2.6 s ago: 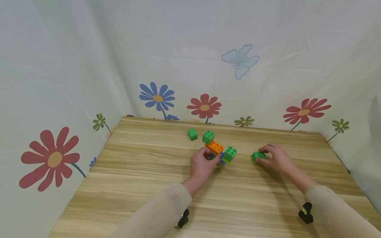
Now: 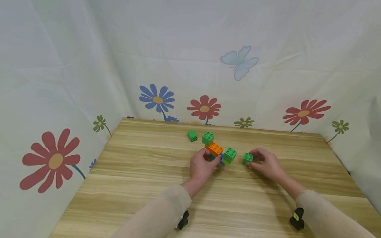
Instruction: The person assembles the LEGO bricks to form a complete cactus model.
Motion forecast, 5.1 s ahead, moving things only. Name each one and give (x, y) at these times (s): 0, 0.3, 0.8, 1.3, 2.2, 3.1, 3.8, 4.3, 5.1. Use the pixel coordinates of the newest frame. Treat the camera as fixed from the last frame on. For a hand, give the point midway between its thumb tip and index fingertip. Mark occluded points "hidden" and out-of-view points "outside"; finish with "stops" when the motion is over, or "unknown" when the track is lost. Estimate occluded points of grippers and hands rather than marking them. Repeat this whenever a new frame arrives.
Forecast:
green square LEGO brick: (248, 159) (248, 158) (247, 158) (247, 154) (232, 139) (221, 143) (219, 144) stops
right hand: (243, 158) (243, 158) (243, 157) (242, 152) (228, 138) (217, 142) (216, 143) stops

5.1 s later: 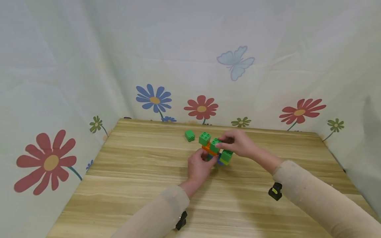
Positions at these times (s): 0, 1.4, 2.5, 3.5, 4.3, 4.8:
green square LEGO brick: (189, 136) (189, 136) (189, 136) (190, 137) (187, 141) (185, 142)
left hand: (210, 155) (209, 155) (200, 157) (187, 139) (183, 144) (183, 139)
right hand: (213, 145) (224, 149) (224, 155) stops

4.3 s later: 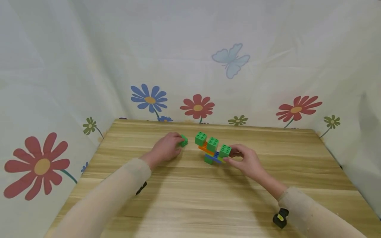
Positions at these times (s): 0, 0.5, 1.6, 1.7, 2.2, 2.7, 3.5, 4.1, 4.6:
green square LEGO brick: (183, 141) (182, 142) (184, 143) (187, 143) (189, 148) (187, 154) (184, 155) (184, 155) (182, 152)
left hand: (179, 144) (179, 139) (183, 143) (184, 142) (185, 147) (183, 153) (180, 153) (181, 153) (179, 150)

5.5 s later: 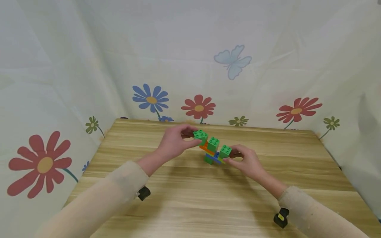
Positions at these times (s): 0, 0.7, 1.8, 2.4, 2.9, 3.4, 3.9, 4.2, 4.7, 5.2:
green square LEGO brick: (198, 136) (211, 133) (215, 136) stops
left hand: (196, 136) (209, 132) (213, 136) (213, 136) (213, 138) (211, 138) (211, 138) (212, 139) (210, 138) (200, 133)

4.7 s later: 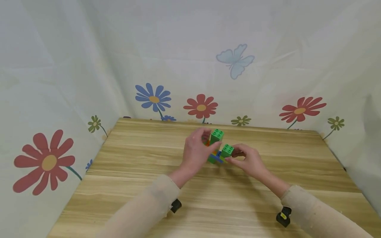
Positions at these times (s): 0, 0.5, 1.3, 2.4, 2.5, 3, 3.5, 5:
left hand: (212, 137) (202, 132) (200, 136) (199, 137) (199, 137) (197, 137) (194, 140) (197, 148)

